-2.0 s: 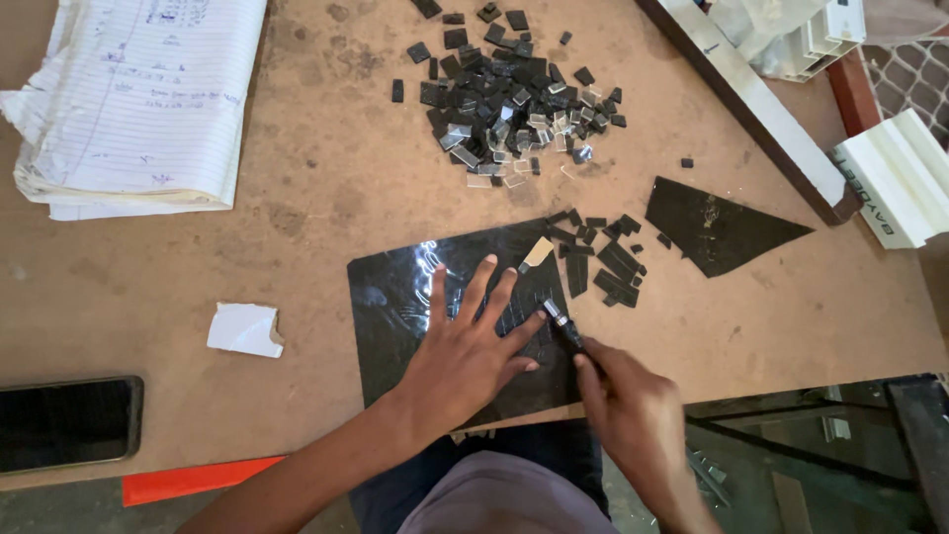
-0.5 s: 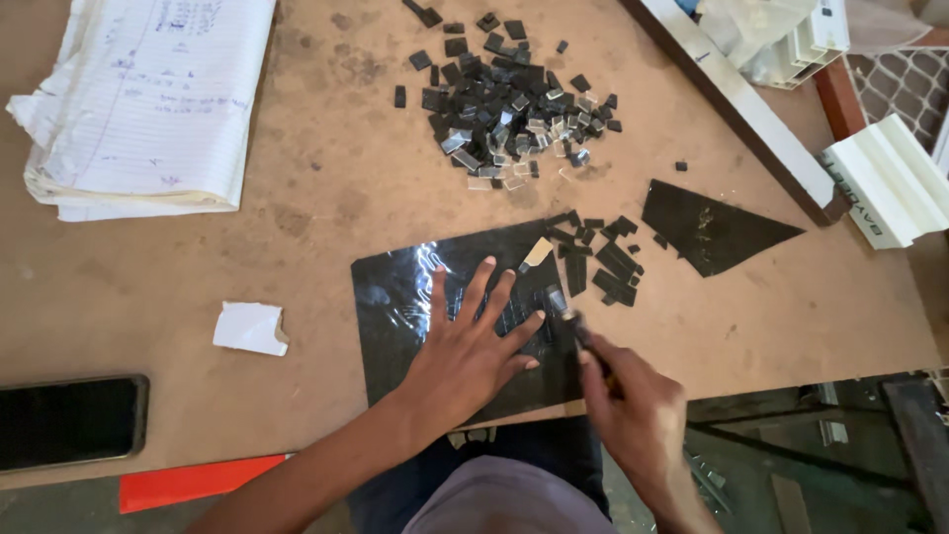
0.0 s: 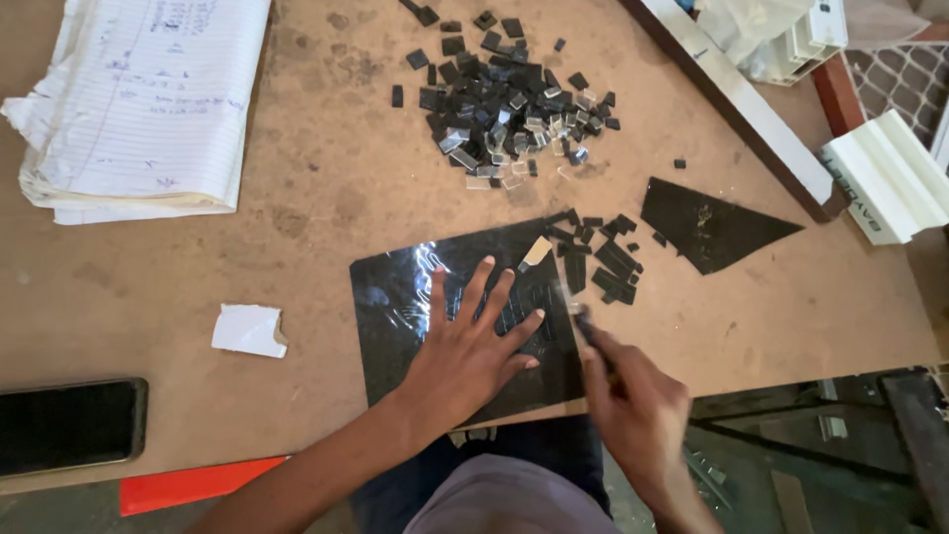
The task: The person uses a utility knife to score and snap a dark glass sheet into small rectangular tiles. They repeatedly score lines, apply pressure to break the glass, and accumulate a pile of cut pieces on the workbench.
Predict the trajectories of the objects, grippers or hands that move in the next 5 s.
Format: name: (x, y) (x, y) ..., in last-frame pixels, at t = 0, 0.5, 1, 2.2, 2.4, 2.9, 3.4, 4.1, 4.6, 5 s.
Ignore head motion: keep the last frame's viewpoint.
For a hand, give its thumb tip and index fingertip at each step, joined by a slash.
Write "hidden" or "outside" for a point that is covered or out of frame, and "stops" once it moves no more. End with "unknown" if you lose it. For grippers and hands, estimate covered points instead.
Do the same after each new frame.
glass cutter with black and amber handle: (592, 338) (661, 344) (633, 378) (623, 405) (629, 407) (608, 397) (628, 393) (618, 390) (637, 365) (618, 397)
scored dark glass piece: (513, 314) (470, 310) (501, 330) (535, 321) (536, 320) (535, 320) (533, 321) (534, 320) (519, 325) (533, 322)
left hand: (533, 366)/(536, 317) (569, 364)/(563, 303) (499, 363)/(490, 307) (540, 365)/(540, 309) (542, 363)/(542, 307) (540, 364)/(541, 308) (542, 365)/(542, 308) (542, 366)/(538, 309) (542, 368)/(539, 313) (548, 365)/(547, 311)
right hand: (588, 343)/(596, 324) (657, 355)/(676, 341) (635, 389)/(677, 347) (618, 415)/(636, 402) (624, 413)/(642, 401) (607, 411)/(621, 401) (622, 401)/(641, 393) (618, 396)/(632, 384) (637, 373)/(650, 362) (617, 407)/(631, 395)

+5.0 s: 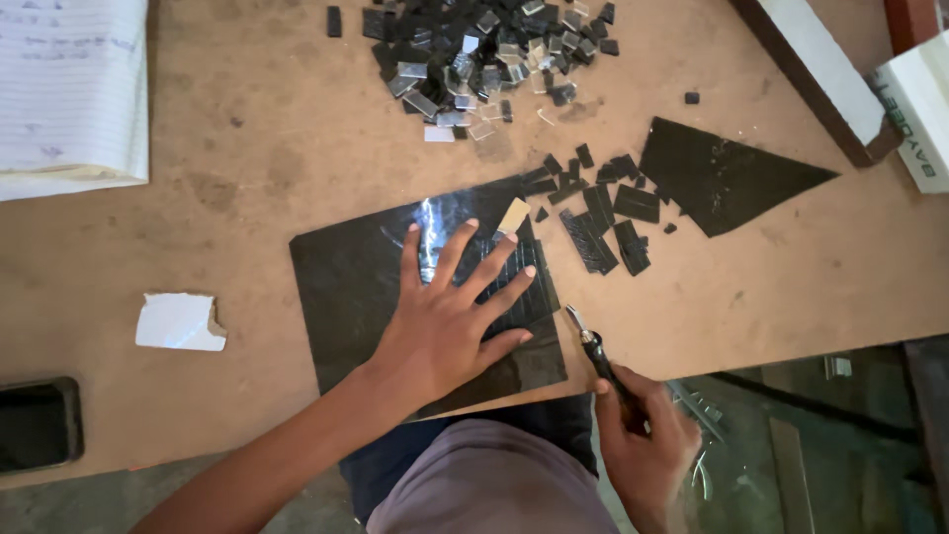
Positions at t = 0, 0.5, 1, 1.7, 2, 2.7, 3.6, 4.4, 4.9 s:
glass cutter with black and amber handle: (603, 368) (595, 363) (595, 365) (592, 364) (608, 374) (612, 308) (612, 312) (610, 356) (603, 356)
scored dark glass piece: (512, 285) (510, 285) (511, 286) (508, 287) (511, 287) (502, 297) (499, 299) (516, 290) (520, 279)
right hand: (602, 379)/(618, 366) (593, 375)/(609, 362) (594, 378)/(612, 367) (592, 375)/(609, 365) (605, 389)/(625, 380) (606, 319)/(619, 307) (616, 324)/(630, 307) (608, 368)/(644, 339) (600, 371)/(620, 364)

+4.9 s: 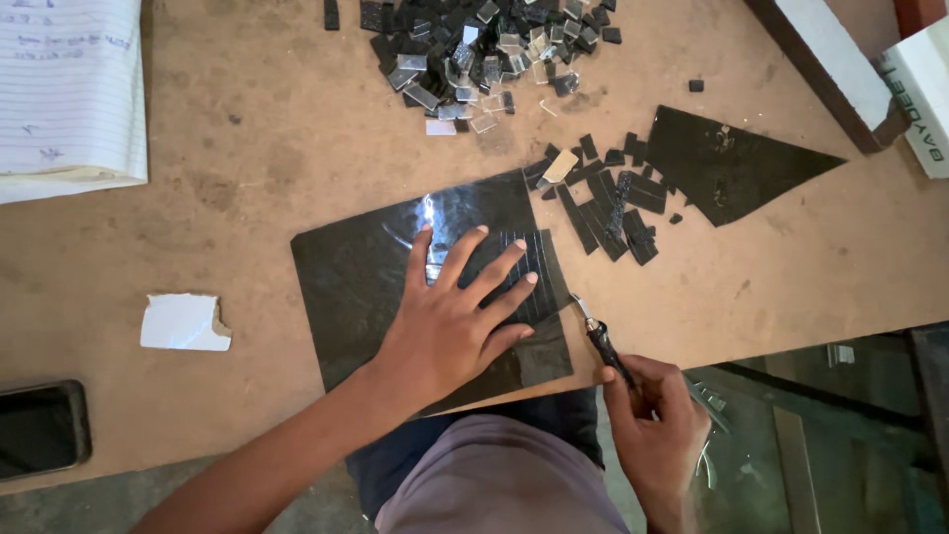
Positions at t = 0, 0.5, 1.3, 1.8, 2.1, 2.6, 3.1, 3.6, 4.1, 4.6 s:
glass cutter with black and amber handle: (609, 355) (607, 358) (610, 366) (606, 358) (606, 360) (624, 326) (611, 295) (604, 331) (614, 320) (600, 352)
scored dark glass piece: (523, 277) (523, 276) (521, 278) (518, 275) (517, 276) (500, 281) (501, 283) (508, 281) (517, 282) (522, 274)
dark glass strip: hidden hidden hidden (551, 269) (551, 271) (594, 204) stops
left hand: (528, 333)/(526, 283) (527, 331)/(527, 283) (524, 332)/(533, 280) (518, 330)/(535, 288) (520, 331)/(536, 291) (515, 333)/(506, 275) (518, 337)/(511, 274) (522, 337)/(514, 269) (528, 337)/(517, 263) (534, 324)/(517, 248)
right hand: (606, 370)/(627, 362) (607, 376)/(631, 368) (609, 380)/(629, 378) (604, 372)/(624, 366) (605, 373)/(626, 368) (617, 341)/(638, 338) (608, 307)/(628, 304) (604, 335)/(623, 332) (616, 333)/(636, 328) (599, 364)/(618, 358)

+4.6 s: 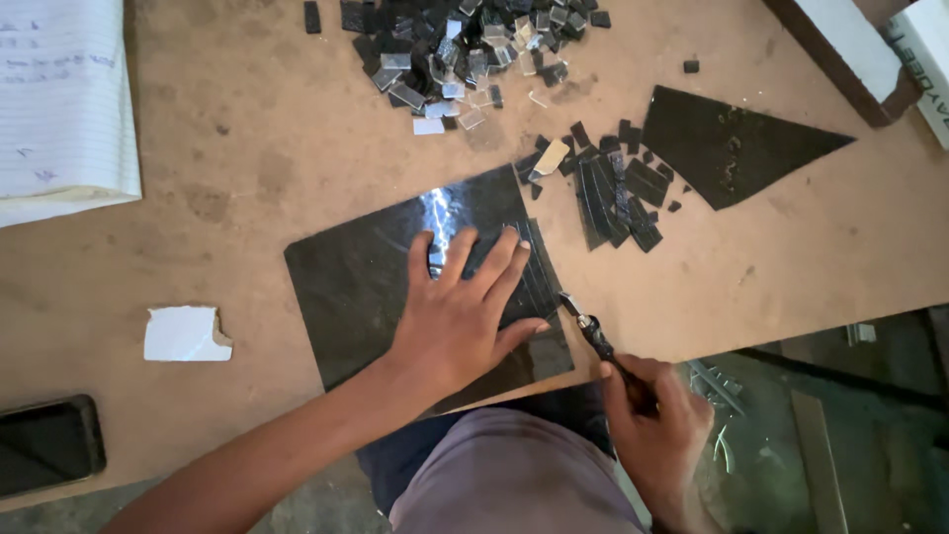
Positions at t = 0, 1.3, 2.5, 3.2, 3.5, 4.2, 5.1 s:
glass cutter with black and amber handle: (607, 352) (615, 363) (613, 355) (650, 391) (635, 366) (625, 364) (636, 379)
scored dark glass piece: (525, 276) (530, 280) (536, 277) (537, 278) (538, 276) stops
left hand: (539, 325)/(520, 249) (543, 327)/(521, 254) (540, 319)/(533, 268) (538, 319)/(526, 269) (537, 319)/(525, 272) (559, 339)/(553, 269) (552, 347)/(546, 288)
right hand: (606, 363)/(625, 357) (613, 380)/(634, 377) (610, 367)/(631, 364) (625, 381)/(648, 383) (628, 377)/(650, 378) (624, 379)/(643, 377) (629, 387)/(652, 386)

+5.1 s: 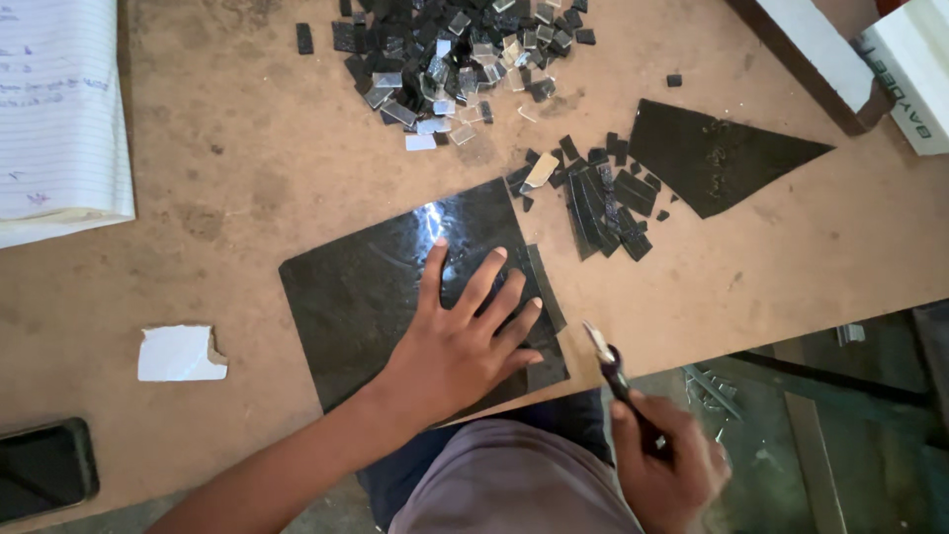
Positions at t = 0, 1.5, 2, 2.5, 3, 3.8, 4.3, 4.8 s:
glass cutter with black and amber handle: (621, 390) (586, 364) (626, 374) (628, 396) (580, 408) (563, 399) (519, 392) (599, 357)
scored dark glass piece: (529, 292) (525, 296) (520, 296) (511, 301) stops
left hand: (537, 361)/(530, 304) (534, 374)/(524, 308) (529, 364)/(522, 308) (472, 442)/(464, 390) (459, 490)/(453, 438) outside/(470, 481) outside/(460, 513) outside/(497, 503)
right hand: (615, 398)/(637, 396) (601, 383)/(612, 375) (621, 386)/(657, 362) (605, 394)/(628, 371) (558, 408)/(572, 380) (539, 395)/(562, 380) (504, 390)/(528, 382) (599, 372)/(616, 350)

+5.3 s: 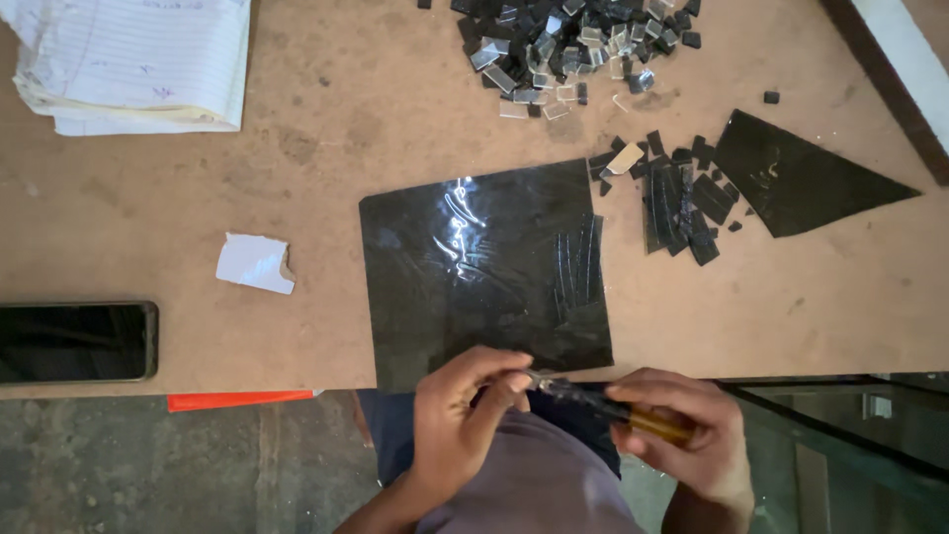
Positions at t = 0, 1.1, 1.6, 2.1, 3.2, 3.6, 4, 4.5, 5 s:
glass cutter with black and amber handle: (611, 406) (622, 330) (619, 337) (625, 353) (667, 344) (685, 352) (714, 359) (660, 318) (565, 252)
scored dark glass piece: (577, 267) (577, 267) (577, 267) (577, 267) (577, 267) (577, 267) (593, 245) (491, 229) (473, 227)
short pointed dark glass strip: hidden hidden hidden (559, 290) (553, 292) (527, 194) (493, 65) stops
left hand: (523, 379)/(528, 361) (547, 311)/(537, 295) (547, 310)/(539, 289) (550, 311)/(539, 290) (538, 313)/(526, 293) (524, 218)/(508, 154) (585, 282)/(574, 219) (504, 267)/(486, 222) (474, 260)/(460, 239)
right hand: (618, 439)/(614, 391) (592, 320)/(582, 295) (589, 323)/(579, 293) (601, 341)/(590, 309) (643, 343)/(648, 317) (678, 352)/(667, 328) (704, 350)/(697, 332) (646, 310)/(633, 285) (548, 244)/(539, 227)

